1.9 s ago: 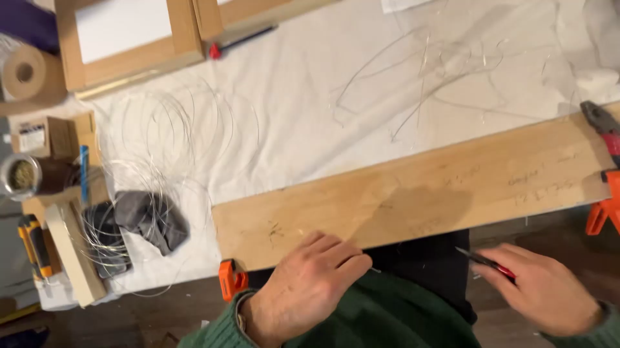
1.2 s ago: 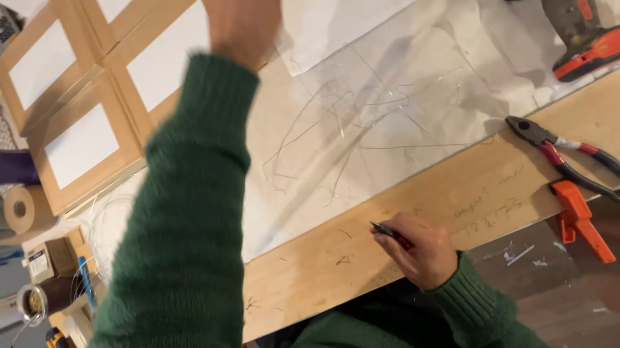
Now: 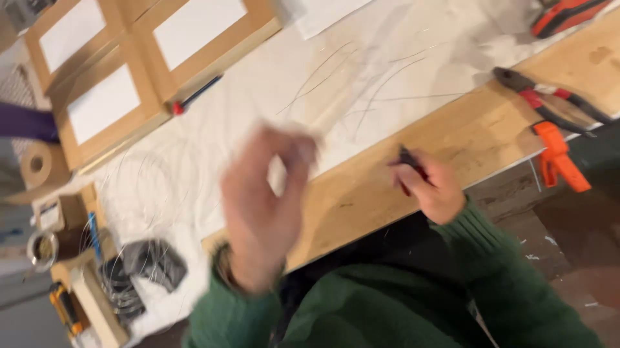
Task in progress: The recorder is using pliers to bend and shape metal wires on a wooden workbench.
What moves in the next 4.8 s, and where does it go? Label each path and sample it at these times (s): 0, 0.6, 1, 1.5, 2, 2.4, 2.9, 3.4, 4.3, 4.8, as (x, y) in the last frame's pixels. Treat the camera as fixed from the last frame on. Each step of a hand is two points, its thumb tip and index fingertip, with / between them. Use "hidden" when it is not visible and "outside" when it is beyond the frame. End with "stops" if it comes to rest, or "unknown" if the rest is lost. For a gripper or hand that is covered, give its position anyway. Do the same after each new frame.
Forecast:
small red-handled pliers: (410, 164) (348, 275) (328, 296) (336, 284) (335, 282) (352, 290) (357, 282) (338, 276) (317, 246) (327, 246)
short piece of silver wire: hidden (312, 288) (299, 303) (305, 293) (295, 288) (318, 301) (311, 290) (309, 283) (291, 263) (304, 246)
left hand: (302, 153)/(305, 149) (286, 298)/(273, 296) (282, 305)/(265, 303) (291, 297)/(272, 292) (277, 305)/(268, 288) (273, 290)/(270, 288) (253, 279)/(254, 255) (273, 298)/(272, 281) (280, 298)/(269, 297) (239, 318)/(223, 318)
right hand: (399, 175)/(390, 172) (331, 284)/(319, 269) (313, 311)/(306, 288) (319, 290)/(319, 280) (325, 287)/(324, 275) (344, 293)/(345, 281) (343, 281)/(348, 273) (334, 277)/(332, 267) (309, 242)/(315, 233) (308, 253)/(321, 241)

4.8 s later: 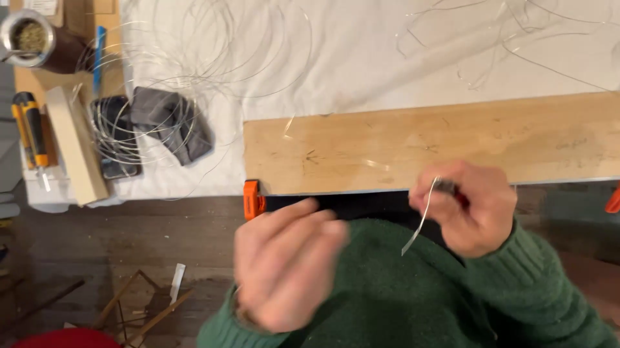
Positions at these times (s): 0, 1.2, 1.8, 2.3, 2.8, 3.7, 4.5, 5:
small red-handled pliers: (447, 188) (435, 202) (433, 203) (432, 201) (419, 198) (412, 194) (406, 193) (408, 198)
short piece of silver wire: (412, 180) (424, 201) (416, 193) (414, 194) (393, 197) (385, 187) (381, 190) (377, 184)
left hand: (333, 230)/(333, 221) (407, 185)/(429, 182) (421, 191)/(411, 191) (388, 192)/(406, 169) (386, 198)/(387, 178) (367, 189)/(374, 168) (374, 185)/(378, 184) (377, 186)/(374, 176)
right hand: (427, 187)/(428, 182) (418, 207)/(410, 193) (416, 191)/(434, 182) (417, 194)/(415, 181) (400, 201)/(404, 192) (398, 198)/(404, 195) (397, 195)/(404, 193) (394, 201)/(400, 203)

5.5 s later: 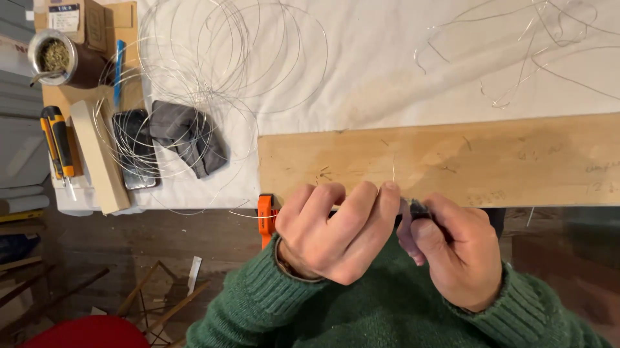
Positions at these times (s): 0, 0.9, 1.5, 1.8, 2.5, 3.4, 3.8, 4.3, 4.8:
small red-handled pliers: (420, 211) (426, 209) (406, 219) (405, 222) (420, 250) (422, 256) (404, 218) (446, 217) (437, 247)
short piece of silver wire: (391, 198) (376, 200) (390, 208) (386, 201) (341, 237) (340, 238) (351, 228) (371, 227) (356, 253)
left hand: (371, 198)/(387, 182) (362, 203)/(367, 202) (376, 208)/(396, 201) (372, 205)/(392, 197) (380, 249)/(394, 247) (380, 251)/(397, 253) (381, 240)/(388, 230) (375, 243)/(389, 228) (380, 265)/(396, 239)
right hand: (418, 216)/(413, 233) (415, 219)/(401, 208) (400, 229)/(381, 221) (399, 230)/(381, 218) (403, 256)/(390, 250) (404, 268)/(396, 246) (409, 244)/(404, 223) (422, 226)/(418, 215) (409, 247)/(414, 237)

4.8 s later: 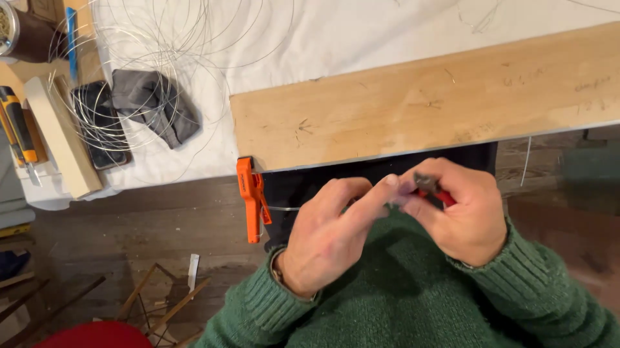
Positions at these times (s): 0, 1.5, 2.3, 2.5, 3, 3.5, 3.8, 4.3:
small red-handled pliers: (432, 189) (438, 185) (390, 236) (403, 211) (418, 205) (424, 195) (425, 175) (439, 131)
short piece of silver wire: (349, 206) (359, 206) (365, 201) (363, 191) (368, 189) (398, 189) (398, 161) (396, 121)
left hand: (375, 214)/(387, 180) (370, 201)/(383, 185) (341, 193)/(353, 184) (339, 186)/(349, 174) (348, 188)/(355, 181) (401, 191)/(399, 177) (404, 161)/(399, 148) (340, 114)/(346, 111)
right hand: (403, 195)/(407, 183) (433, 178)/(432, 180) (387, 239)/(368, 231) (394, 230)/(370, 220) (402, 213)/(400, 216) (404, 202)/(407, 187) (403, 180)/(406, 162) (424, 139)/(426, 134)

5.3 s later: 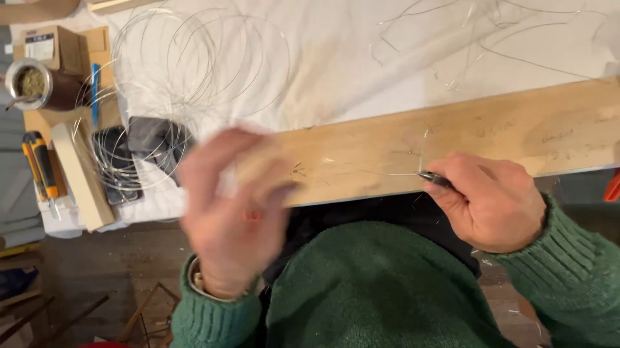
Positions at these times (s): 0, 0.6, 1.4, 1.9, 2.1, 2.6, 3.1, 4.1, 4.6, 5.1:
small red-handled pliers: (436, 179) (435, 187) (419, 183) (378, 165) (457, 74) (420, 174) (436, 201) (418, 186) (411, 181) (405, 189)
short piece of silver wire: (392, 174) (411, 150) (380, 157) (321, 131) (325, 138) (333, 155) (432, 203) (380, 177) (388, 163) (380, 190)
left hand: (293, 175)/(266, 142) (383, 201)/(398, 175) (365, 171)/(370, 149) (335, 188)/(335, 178) (279, 259)/(277, 252) (334, 206)/(339, 198) (434, 205)/(437, 171) (384, 183)/(388, 177) (386, 171)/(377, 156) (378, 182)/(378, 179)
right hand: (431, 178)/(440, 169) (423, 199)/(424, 181) (407, 185)/(403, 187) (374, 162)/(376, 156) (426, 96)/(428, 106) (410, 177)/(402, 183) (440, 212)/(416, 219) (408, 193)/(419, 193) (413, 187)/(399, 212) (401, 194)/(412, 190)

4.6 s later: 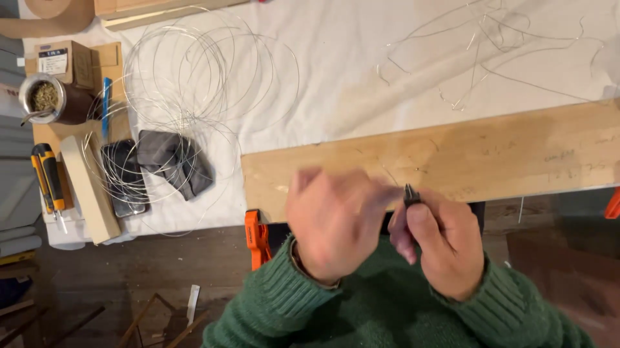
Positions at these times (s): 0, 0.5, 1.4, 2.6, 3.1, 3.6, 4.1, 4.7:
small red-handled pliers: (412, 198) (406, 205) (403, 202) (389, 206) (391, 211) (396, 214) (403, 221) (389, 219)
short piece of silver wire: (389, 182) (381, 206) (383, 190) (364, 196) (368, 207) (360, 202) (339, 189) (364, 208)
left hand: (388, 192)/(380, 178) (379, 201)/(380, 197) (381, 196)/(366, 182) (349, 201)/(352, 179) (357, 210)/(357, 195) (366, 209)/(359, 197) (359, 192)/(350, 163) (369, 220)/(371, 191)
right hand: (414, 205)/(400, 228) (402, 210)/(412, 206) (406, 211)/(388, 228) (393, 212)/(382, 229) (392, 216)/(381, 218) (396, 220)/(392, 230) (395, 226)/(380, 220) (381, 230)/(375, 213)

